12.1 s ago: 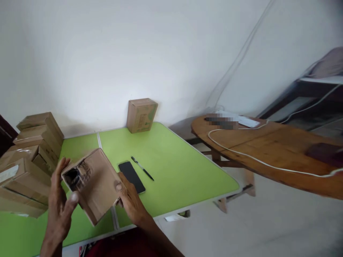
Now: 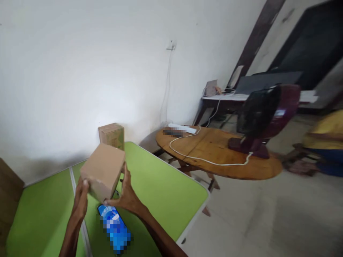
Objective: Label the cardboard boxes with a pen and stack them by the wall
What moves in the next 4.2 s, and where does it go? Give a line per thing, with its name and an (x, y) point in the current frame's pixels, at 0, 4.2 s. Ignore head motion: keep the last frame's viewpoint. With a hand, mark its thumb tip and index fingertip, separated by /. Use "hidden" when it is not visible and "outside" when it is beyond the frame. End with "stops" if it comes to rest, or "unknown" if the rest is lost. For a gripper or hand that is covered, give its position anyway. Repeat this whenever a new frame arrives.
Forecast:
small plain cardboard box: (103, 171) (121, 155)
left hand: (85, 179)/(90, 180) outside
right hand: (104, 203)/(124, 162) outside/(56, 238)

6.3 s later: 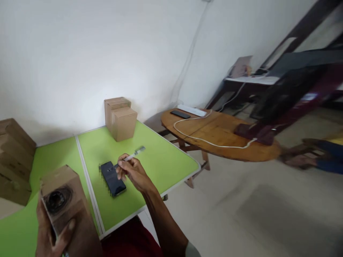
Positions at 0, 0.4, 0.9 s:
flat cardboard box with white label: (69, 211) (73, 223) (71, 226)
black and clear pen: (130, 156) (84, 198) (81, 210)
left hand: (70, 209)/(44, 191) (72, 223)/(41, 199) (68, 226)/(41, 201)
right hand: (113, 161)/(115, 166) (69, 207)/(70, 204) (61, 219)/(58, 219)

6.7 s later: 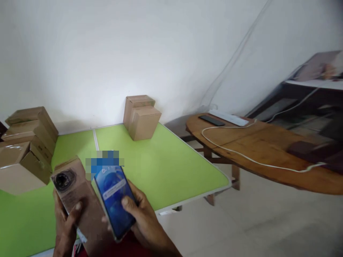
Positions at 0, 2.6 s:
flat cardboard box with white label: (81, 203) (177, 133)
smartphone: (114, 198) (131, 179)
left hand: (79, 198)/(67, 182) (157, 159)/(148, 134)
right hand: (120, 196)/(110, 185) (149, 156)/(181, 144)

